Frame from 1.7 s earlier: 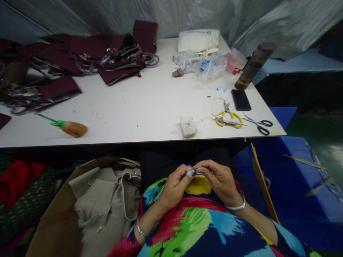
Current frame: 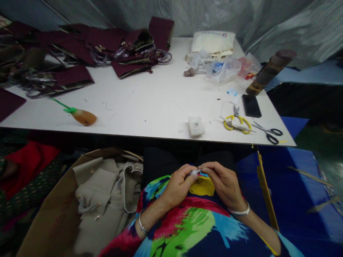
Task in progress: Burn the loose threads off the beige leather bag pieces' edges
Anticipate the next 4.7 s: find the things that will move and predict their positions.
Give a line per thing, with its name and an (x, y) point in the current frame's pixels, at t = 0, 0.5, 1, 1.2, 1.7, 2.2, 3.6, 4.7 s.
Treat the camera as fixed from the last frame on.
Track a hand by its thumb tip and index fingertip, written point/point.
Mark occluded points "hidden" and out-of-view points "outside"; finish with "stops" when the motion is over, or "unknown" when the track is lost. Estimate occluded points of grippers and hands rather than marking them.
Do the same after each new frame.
right hand: (204, 169)/(201, 170) (204, 170)/(201, 172) (202, 170)/(201, 174) (201, 171)/(199, 172) (206, 170)/(200, 168) (204, 170)/(201, 172) (205, 170)/(200, 170) (201, 166)/(204, 177)

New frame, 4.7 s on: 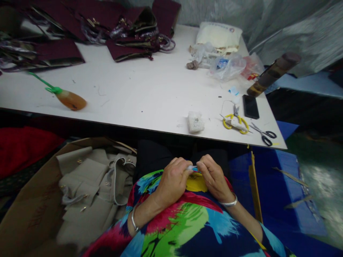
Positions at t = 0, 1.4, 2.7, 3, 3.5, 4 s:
small white glue bottle with red label: (191, 168) (183, 161) (203, 138) (212, 131) (211, 127) (209, 126)
left hand: (191, 168)/(194, 169) (186, 162)/(189, 160) (190, 141)/(192, 137) (166, 144)/(168, 145) stops
right hand: (199, 163)/(201, 173) (218, 140)/(215, 144) (201, 139)/(201, 138) (208, 133)/(210, 129) (208, 129)/(209, 125) (207, 128)/(207, 124)

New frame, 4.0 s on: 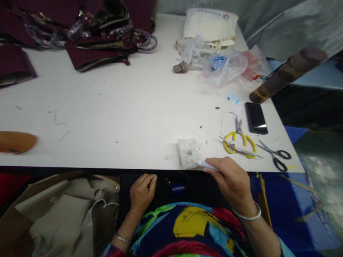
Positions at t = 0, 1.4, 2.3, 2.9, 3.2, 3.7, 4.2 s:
small white glue bottle with red label: (208, 166) (207, 165) (212, 161) (211, 146) (200, 146) stops
right hand: (206, 169)/(206, 164) (206, 168)/(205, 164) (209, 164)/(211, 160) (212, 148)/(212, 145) (205, 149)/(203, 144) (211, 153)/(207, 146) (237, 144)/(234, 138)

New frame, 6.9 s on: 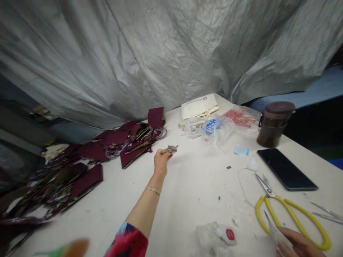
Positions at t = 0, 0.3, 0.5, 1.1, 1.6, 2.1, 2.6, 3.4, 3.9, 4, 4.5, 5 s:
crumpled brownish rag: (170, 149) outside outside outside outside outside outside outside outside outside outside outside
left hand: (172, 150)/(168, 153) outside outside outside outside outside outside outside outside outside outside outside

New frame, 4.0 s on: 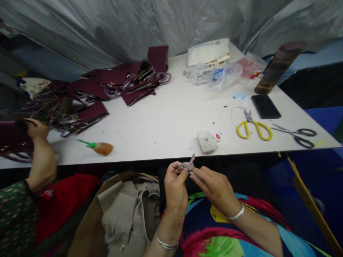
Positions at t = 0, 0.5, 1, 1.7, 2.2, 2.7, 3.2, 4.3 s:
crumpled brownish rag: (185, 166) (183, 167) (176, 161) (184, 170) (158, 160) (182, 166) (186, 168) (170, 162)
left hand: (189, 168)/(181, 165) (179, 166)/(173, 164) (178, 164)/(173, 160) (185, 170)/(182, 165) (165, 157)/(160, 159) (181, 166)/(180, 161) (188, 168)/(184, 165) (173, 164)/(166, 161)
right hand: (193, 178)/(190, 173) (193, 180)/(191, 172) (192, 173)/(189, 182) (189, 175)/(190, 186) (193, 176)/(193, 186) (195, 172)/(192, 181) (192, 175)/(189, 176) (197, 174)/(195, 167)

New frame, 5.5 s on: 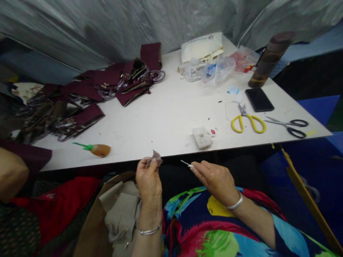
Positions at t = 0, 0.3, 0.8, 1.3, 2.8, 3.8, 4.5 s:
metal awl with white wrapped handle: (196, 170) (197, 169) (195, 173) (198, 174) (212, 154) (211, 188) (214, 190)
crumpled brownish rag: (154, 160) (165, 160) (181, 160) (159, 152) (162, 124) (181, 114) (181, 114)
beige leather bag piece: (133, 213) (133, 213) (133, 213) (133, 213) hidden (139, 219) (138, 220)
left hand: (155, 158)/(147, 158) (167, 160)/(162, 159) (185, 164)/(179, 160) (159, 154)/(153, 153) (150, 119)/(154, 121) (120, 200)/(122, 209) (128, 210)/(127, 211)
right hand: (193, 168)/(193, 165) (194, 169)/(194, 164) (188, 169)/(187, 176) (194, 167)/(191, 175) (213, 160)/(210, 160) (201, 194)/(198, 175) (191, 191)/(193, 189)

